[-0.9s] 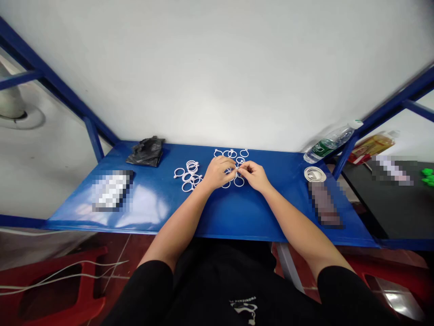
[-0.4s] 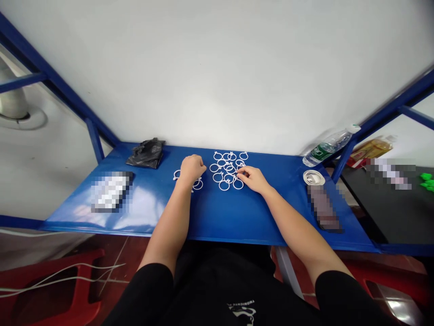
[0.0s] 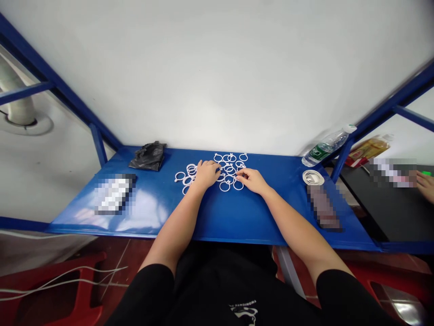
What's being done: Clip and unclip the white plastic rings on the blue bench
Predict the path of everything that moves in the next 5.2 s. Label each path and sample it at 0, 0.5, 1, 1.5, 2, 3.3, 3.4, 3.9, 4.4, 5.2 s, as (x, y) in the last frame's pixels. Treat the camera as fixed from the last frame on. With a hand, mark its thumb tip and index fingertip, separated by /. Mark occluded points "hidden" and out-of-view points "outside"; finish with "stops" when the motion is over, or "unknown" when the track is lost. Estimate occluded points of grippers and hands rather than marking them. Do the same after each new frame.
white plastic ring: (231, 171) (231, 172) (235, 171) (235, 173) (234, 173) (198, 174) stops
left hand: (218, 171)/(221, 169) (229, 167)/(230, 169) (236, 174)/(240, 173) (236, 172)/(239, 171) (237, 172)/(237, 174) (232, 177)/(231, 174) (234, 179)/(232, 175) (240, 176)/(237, 160) (238, 173)/(239, 169) (238, 173)/(239, 175)
right hand: (236, 178)/(235, 176) (236, 175)/(233, 174) (238, 172)/(235, 170) (240, 173)/(234, 169) (240, 174)/(234, 174) (242, 173)/(240, 169) (243, 173)/(241, 172) (244, 170)/(243, 168) (241, 172)/(238, 170) (239, 173)/(238, 174)

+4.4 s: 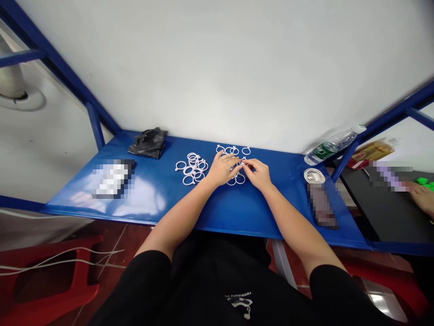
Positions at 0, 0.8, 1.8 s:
left hand: (241, 166)/(242, 162) (242, 166)/(242, 168) (216, 150)/(214, 152)

